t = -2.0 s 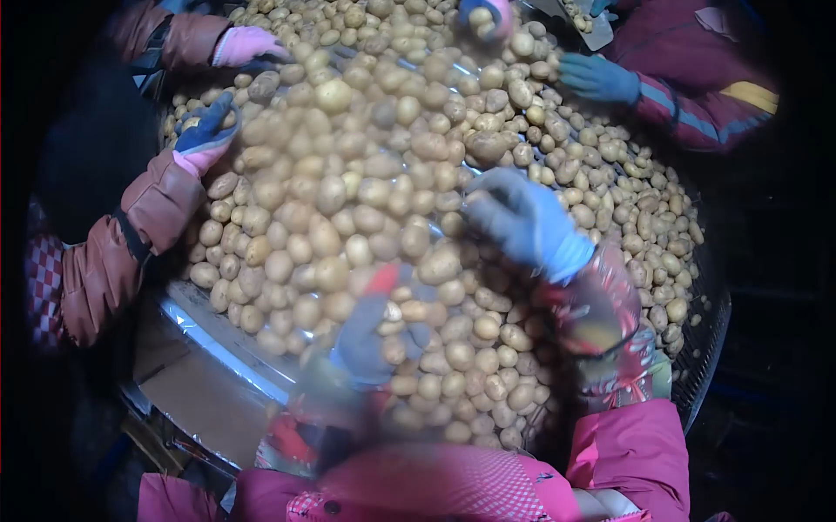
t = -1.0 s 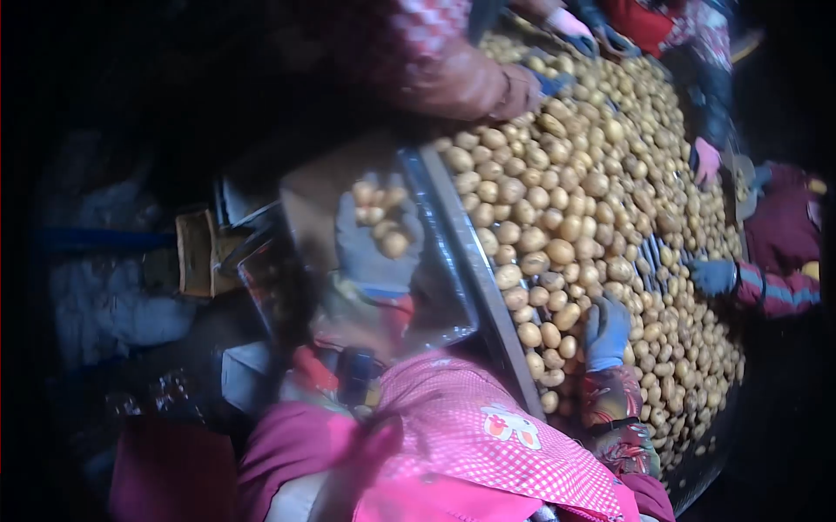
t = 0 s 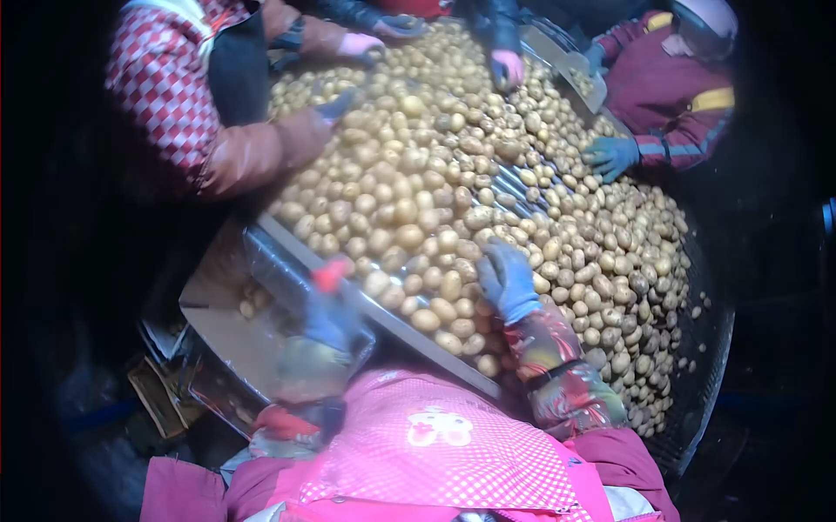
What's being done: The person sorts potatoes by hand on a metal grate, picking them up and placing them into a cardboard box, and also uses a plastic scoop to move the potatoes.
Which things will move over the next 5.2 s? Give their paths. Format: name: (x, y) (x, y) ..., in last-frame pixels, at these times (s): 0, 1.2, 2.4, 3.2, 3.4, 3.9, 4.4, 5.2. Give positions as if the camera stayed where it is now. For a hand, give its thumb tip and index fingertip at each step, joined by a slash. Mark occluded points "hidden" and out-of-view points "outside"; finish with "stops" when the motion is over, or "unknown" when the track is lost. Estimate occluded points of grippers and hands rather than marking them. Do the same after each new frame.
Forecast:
small round potato: hidden hidden hidden (413, 209) (364, 213) (204, 463) hidden hidden
left hand: (341, 285)/(338, 263) (516, 253)/(530, 237) (528, 169)/(527, 168) (414, 241)/(413, 191) (352, 230)/(350, 199) (194, 462)/(201, 460) (256, 500)/(257, 511) (512, 345)/(527, 331)
right hand: (489, 264)/(489, 251) (566, 298)/(575, 284) (569, 295)/(577, 283) (562, 295)/(571, 283) (563, 294)/(573, 284) (560, 296)/(570, 283) (559, 296)/(571, 284) (575, 292)/(578, 283)

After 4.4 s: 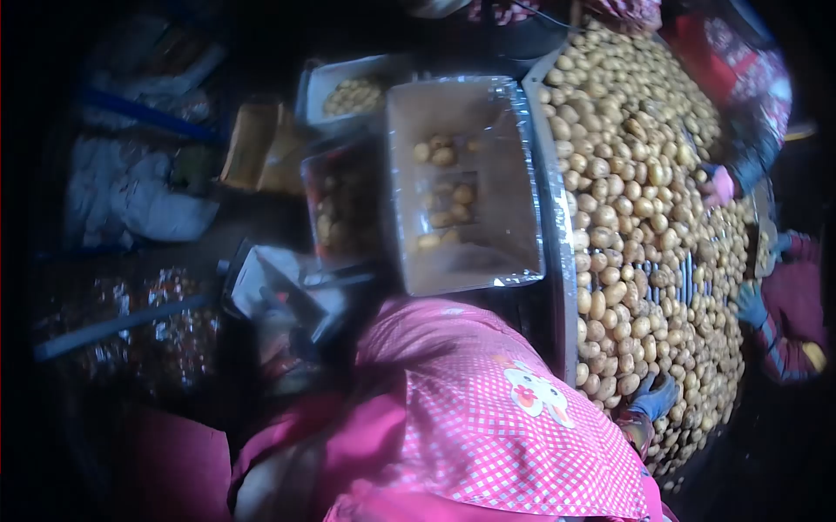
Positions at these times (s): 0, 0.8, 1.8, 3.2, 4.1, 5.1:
oval yellow potato: hidden hidden hidden (630, 313) (627, 320) (581, 254)
round pale potato: hidden hidden hidden (659, 372) hidden (603, 225)
left hand: (254, 299)/(244, 307) (623, 374)/(639, 373) (645, 301)/(640, 306) (651, 301)/(646, 301) (640, 324)/(653, 313) (600, 218)/(608, 218)
right hand: (651, 372)/(663, 373) (664, 380)/(670, 377) (646, 350)/(656, 355) (664, 379)/(664, 362) (600, 394)/(622, 382) (646, 365)/(642, 356)

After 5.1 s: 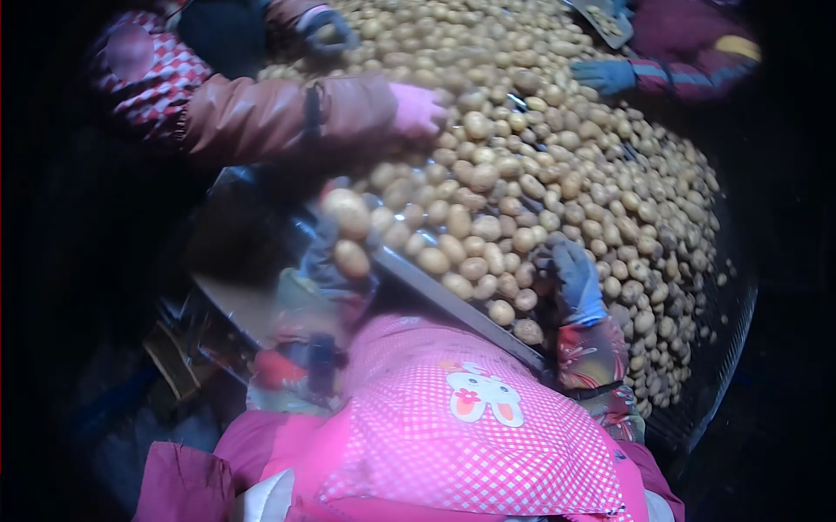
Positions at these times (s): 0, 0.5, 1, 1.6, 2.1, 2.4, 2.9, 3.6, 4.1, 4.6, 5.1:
oblong brownish potato: hidden hidden hidden hidden hidden hidden hidden (504, 261) (504, 261) (503, 262) (467, 263)
left hand: (327, 219)/(354, 195) (188, 334)/(192, 329) (332, 225)/(324, 204) (512, 311)/(532, 302) (494, 231)/(505, 210) (482, 175)/(484, 158) (505, 292)/(515, 278) (459, 228)/(461, 214) (436, 209)/(434, 192) (393, 240)/(402, 233) (479, 276)/(472, 241)
right hand: (552, 251)/(545, 244) (542, 228)/(537, 220) (557, 280)/(561, 269) (518, 320)/(544, 270) (503, 234)/(522, 193) (528, 180)/(548, 157) (524, 314)/(542, 273) (547, 199)/(550, 181) (516, 233)/(517, 228) (504, 268)/(515, 253) (501, 254)/(500, 258)

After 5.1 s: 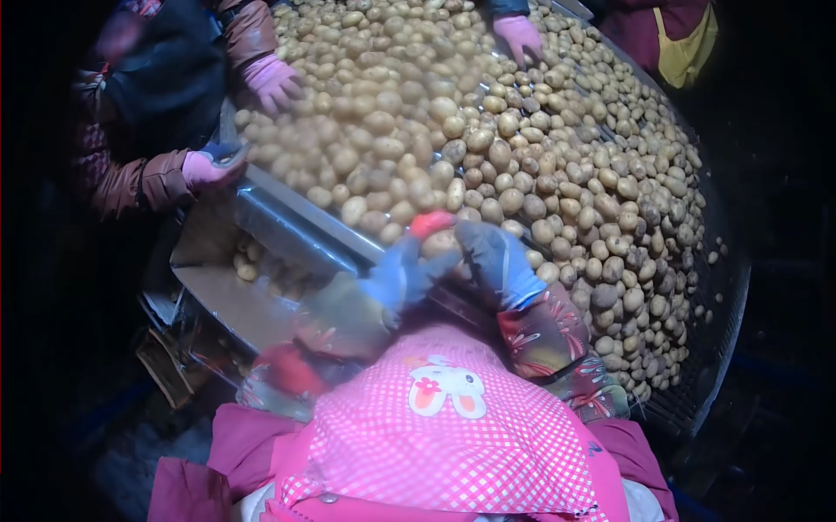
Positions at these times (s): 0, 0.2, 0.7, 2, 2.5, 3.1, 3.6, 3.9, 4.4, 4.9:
teal plastic scoop: hidden hidden hidden hidden hidden hidden (725, 385) (725, 385) (729, 355) (698, 413)
oblong brownish potato: (441, 244) (434, 226) (367, 231) hidden hidden hidden hidden hidden hidden hidden
round blemished potato: (486, 290) (486, 290) (498, 246) hidden hidden hidden hidden hidden hidden hidden
left hand: (453, 254)/(445, 221) (438, 232)/(432, 205) (330, 225)/(357, 214) (259, 256)/(240, 242) (574, 355)/(602, 352) (550, 260)/(565, 246) (555, 252)/(573, 238) (623, 327)/(634, 313) (614, 363)/(611, 350) (619, 366)/(615, 349)
right hand: (473, 230)/(474, 237) (506, 252)/(520, 255) (510, 221)/(484, 234) (515, 295)/(510, 288) (604, 345)/(635, 314) (591, 255)/(590, 229) (682, 373)/(678, 363) (708, 357)/(706, 347) (703, 371)/(702, 368) (706, 423)/(704, 420)

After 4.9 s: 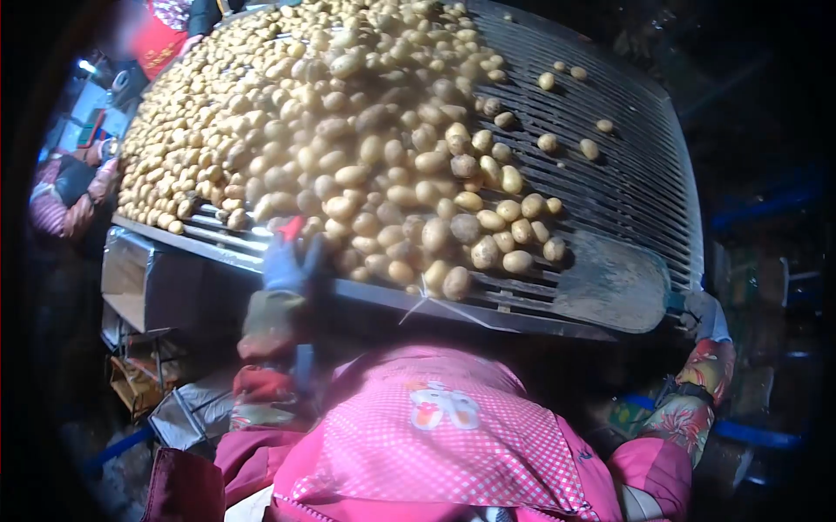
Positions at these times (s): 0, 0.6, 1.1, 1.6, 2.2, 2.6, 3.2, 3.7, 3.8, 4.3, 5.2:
teal plastic scoop: (614, 283) (595, 234) (550, 205) (387, 133) (218, 85) (167, 76) outside (612, 224) (580, 180) (319, 45) (268, 24)
left hand: (322, 241)/(305, 223) (476, 301)/(467, 265) (420, 262)/(422, 229) (324, 205)/(324, 176) (250, 132)/(251, 108) (188, 147)/(178, 133) (194, 202)/(189, 194) (200, 207)/(198, 200) stops
right hand: (685, 307)/(681, 303) (617, 226)/(601, 229) (555, 269)/(557, 286) (409, 212)/(418, 223) (292, 134)/(298, 145) (233, 84)/(237, 92) (380, 14)/(382, 15) (584, 277)/(578, 286) (558, 250)/(551, 262) (357, 147)/(362, 148) (335, 83)/(340, 84)

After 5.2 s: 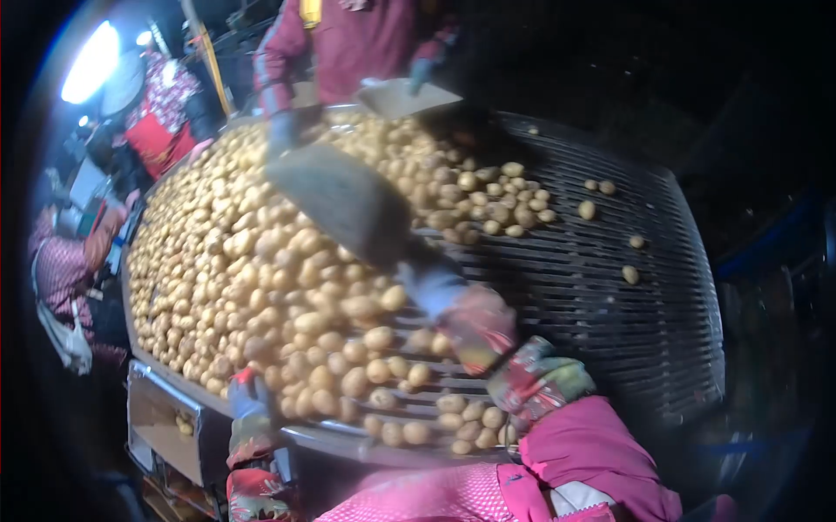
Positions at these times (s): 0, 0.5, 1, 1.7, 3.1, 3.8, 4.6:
teal plastic scoop: (345, 205) (666, 269) (518, 199) (434, 160) (628, 381) (638, 356) (606, 349)
left hand: (258, 380)/(254, 371) (256, 380)/(249, 371) (258, 380)/(251, 370) (255, 381)/(250, 372) (254, 371)/(247, 362) (266, 385)/(254, 367) (287, 405)/(279, 391)
right hand: (412, 260)/(413, 256) (645, 293)/(641, 299) (498, 249)/(502, 256) (468, 238)/(475, 248) (684, 385)/(685, 391) (685, 382)/(683, 387) (562, 423)/(565, 415)

